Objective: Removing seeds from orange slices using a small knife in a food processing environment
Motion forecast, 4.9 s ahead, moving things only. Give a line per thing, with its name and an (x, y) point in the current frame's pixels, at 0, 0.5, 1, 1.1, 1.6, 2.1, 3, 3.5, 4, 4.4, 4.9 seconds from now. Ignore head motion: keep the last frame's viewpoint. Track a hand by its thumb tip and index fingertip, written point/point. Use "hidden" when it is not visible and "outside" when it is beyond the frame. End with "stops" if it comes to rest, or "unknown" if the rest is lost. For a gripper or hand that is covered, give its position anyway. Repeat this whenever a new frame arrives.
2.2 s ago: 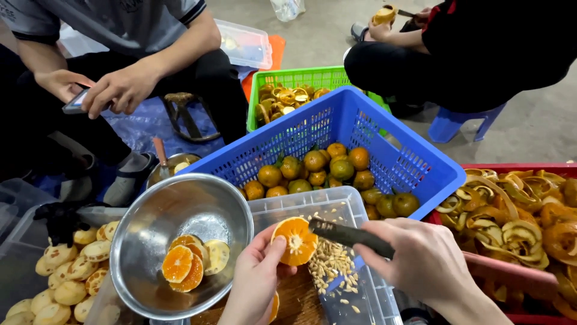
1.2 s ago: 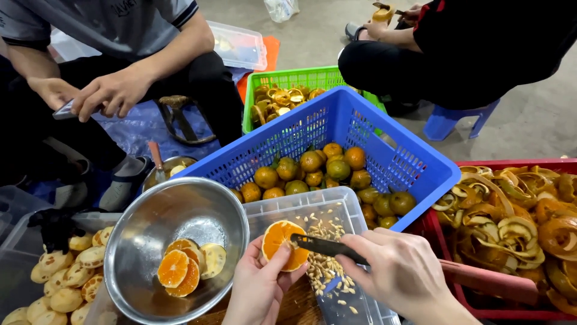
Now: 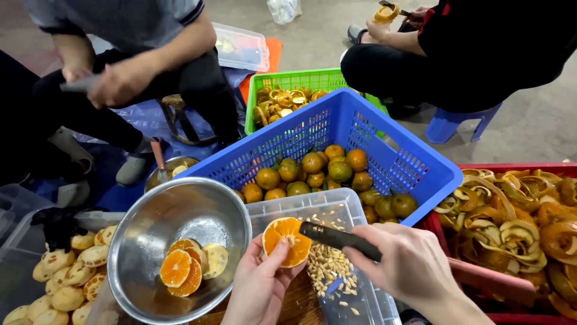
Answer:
knife with dark blade and pink handle: (345, 240) (343, 248) (343, 246) (341, 248) (349, 247) (343, 251) (342, 250) (343, 254) (351, 248) (356, 243) (359, 238)
left hand: (283, 242)/(279, 231) (283, 241)/(280, 230) (286, 244)/(281, 232) (286, 245)/(281, 233) (286, 243)/(281, 231) (288, 245)/(283, 233) (287, 242)/(284, 228) (285, 241)/(288, 229) (279, 238)/(283, 229) (296, 252)/(286, 226) (297, 252)/(289, 225)
right hand: (351, 252)/(353, 243) (350, 256)/(352, 247) (350, 257)/(355, 249) (348, 258)/(354, 251) (357, 259)/(361, 251) (349, 264)/(352, 254) (347, 261)/(351, 253) (348, 265)/(351, 254) (357, 262)/(361, 258) (361, 256)/(363, 245) (361, 251)/(364, 238)

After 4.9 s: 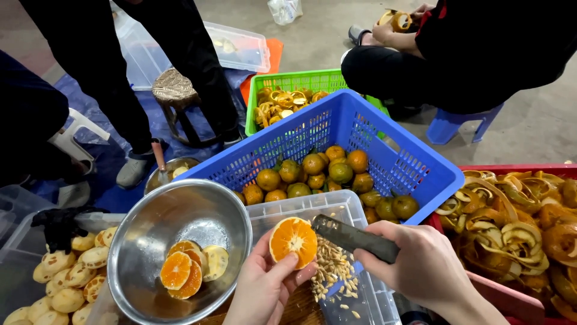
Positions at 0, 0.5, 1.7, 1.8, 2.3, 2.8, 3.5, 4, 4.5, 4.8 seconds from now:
knife with dark blade and pink handle: (359, 240) (352, 241) (354, 245) (354, 245) (345, 254) (344, 257) (342, 256) (343, 264) (341, 279) (355, 254)
peeled orange slice: (293, 243) (300, 256) (287, 251) (290, 249) (296, 253) (295, 254) (294, 258) (296, 260) (293, 248) (290, 243)
left hand: (297, 254)/(289, 226) (300, 257)/(304, 241) (288, 248)/(280, 238) (291, 250)/(279, 246) (296, 249)/(290, 236) (294, 248)/(290, 235) (294, 251)/(290, 235) (295, 251)/(294, 238) (284, 242)/(289, 232) (282, 244)/(286, 230)
right hand: (362, 253)/(364, 240) (357, 253)/(365, 241) (356, 258)/(360, 245) (356, 258)/(360, 249) (351, 265)/(354, 255) (346, 268)/(348, 256) (346, 268)/(349, 262) (355, 270)/(356, 265) (351, 283)/(354, 276) (361, 269)/(358, 257)

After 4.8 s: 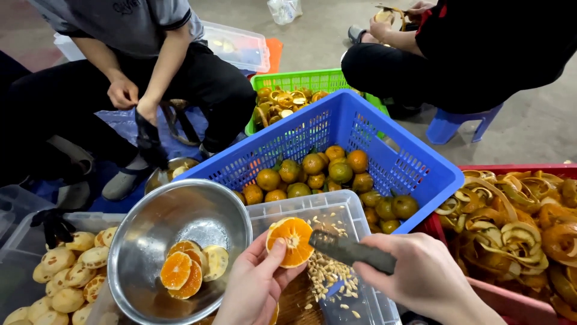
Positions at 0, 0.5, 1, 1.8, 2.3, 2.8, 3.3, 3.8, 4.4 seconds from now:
knife with dark blade and pink handle: (355, 253) (356, 252) (357, 249) (351, 250) (344, 255) (340, 260) (342, 255) stops
peeled orange slice: (290, 242) (290, 234) (278, 243) (291, 249) stops
left hand: (283, 243)/(286, 229) (296, 256)/(286, 226) (294, 256)/(281, 232) (293, 246)/(291, 233) (295, 247)/(297, 237) (291, 243)/(299, 238) (291, 243)/(297, 237) (293, 246)/(298, 242) (289, 243)/(295, 237)
right hand: (362, 268)/(359, 256) (361, 265)/(362, 259) (360, 264)/(360, 255) (354, 266)/(358, 259) (348, 268)/(355, 255) (333, 274)/(333, 270) (343, 271)/(351, 254) (340, 272)/(345, 263) (337, 269)/(345, 256)

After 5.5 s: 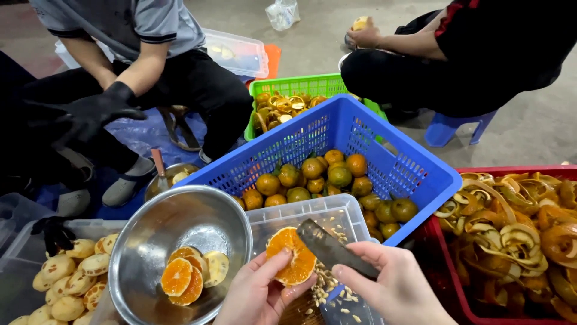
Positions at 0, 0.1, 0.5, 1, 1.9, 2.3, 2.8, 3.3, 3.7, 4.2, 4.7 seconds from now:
knife with dark blade and pink handle: (340, 255) (344, 255) (336, 272) (337, 276) (337, 275) (368, 256) (357, 269) (359, 252) (345, 247) (354, 266) (348, 243)
peeled orange slice: (291, 256) (292, 257) (293, 257) (292, 257) (308, 296) outside outside (341, 290) (298, 258) (319, 256) (303, 260)
left hand: (288, 253)/(299, 247) (290, 254)/(300, 247) (287, 248)/(298, 250) (285, 246)/(296, 250) (286, 245)/(301, 248) (302, 293)/(311, 283) outside/(373, 319) (335, 294)/(328, 287) (296, 260)/(286, 249) (309, 281)/(313, 270) (295, 256)/(303, 247)
right hand: (336, 273)/(333, 264) (342, 269)/(348, 257) (345, 276)/(349, 266) (346, 279)/(347, 272) (346, 278)/(353, 276) (373, 268)/(370, 256) (367, 278)/(365, 263) (365, 264)/(367, 249) (350, 265)/(356, 254) (334, 273)/(326, 264) (354, 261)/(356, 239)

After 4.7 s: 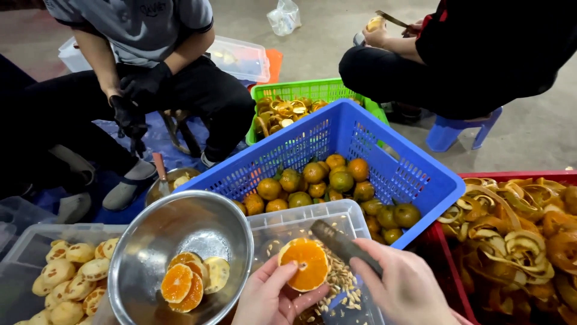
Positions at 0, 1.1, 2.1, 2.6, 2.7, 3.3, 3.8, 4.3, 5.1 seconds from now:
knife with dark blade and pink handle: (348, 247) (338, 268) (339, 246) (337, 248) (336, 250) (348, 242) (343, 248) (341, 251) (337, 263)
peeled orange slice: (303, 265) (296, 269) (294, 258) (296, 254) (295, 256) (299, 260) stops
left hand: (295, 260)/(303, 251) (297, 264)/(304, 258) (300, 256)/(303, 251) (299, 257)/(303, 244) (297, 257)/(302, 244) (305, 277)/(309, 245) (300, 256)/(307, 243) (300, 256)/(304, 248) (287, 257)/(298, 251)
right hand: (355, 265)/(356, 243) (356, 273)/(352, 264) (345, 254)/(340, 232) (347, 255)/(346, 240) (345, 257)/(346, 244) (349, 253)/(350, 239) (347, 255)/(353, 250) (346, 257)/(345, 242) (342, 264)/(342, 255)

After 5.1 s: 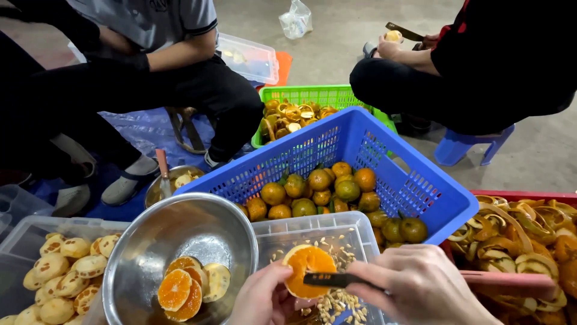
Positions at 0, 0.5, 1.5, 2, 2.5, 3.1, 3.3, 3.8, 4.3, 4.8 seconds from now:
knife with dark blade and pink handle: (347, 281) (357, 259) (356, 266) (358, 287) (372, 270) (367, 250) (357, 273) (349, 278) (337, 269) (358, 256)
peeled orange slice: (309, 272) (309, 270) (312, 277) (299, 253) (326, 249) (299, 257) (298, 253) (296, 255) (298, 260) (291, 255)
left hand: (292, 269)/(303, 263) (299, 269)/(308, 257) (309, 281)/(311, 268) (298, 275)/(301, 251) (305, 289)/(316, 270) (304, 277)/(289, 254) (300, 271)/(284, 249) (305, 274)/(288, 250) (314, 278)/(297, 253) (299, 270)/(287, 251)
right hand: (352, 282)/(352, 273) (357, 268)/(359, 249) (354, 274)/(356, 258) (353, 296)/(350, 293) (350, 273)/(343, 263) (368, 263)/(367, 241) (361, 282)/(353, 268) (350, 287)/(346, 270) (342, 282)/(324, 275) (358, 267)/(359, 246)

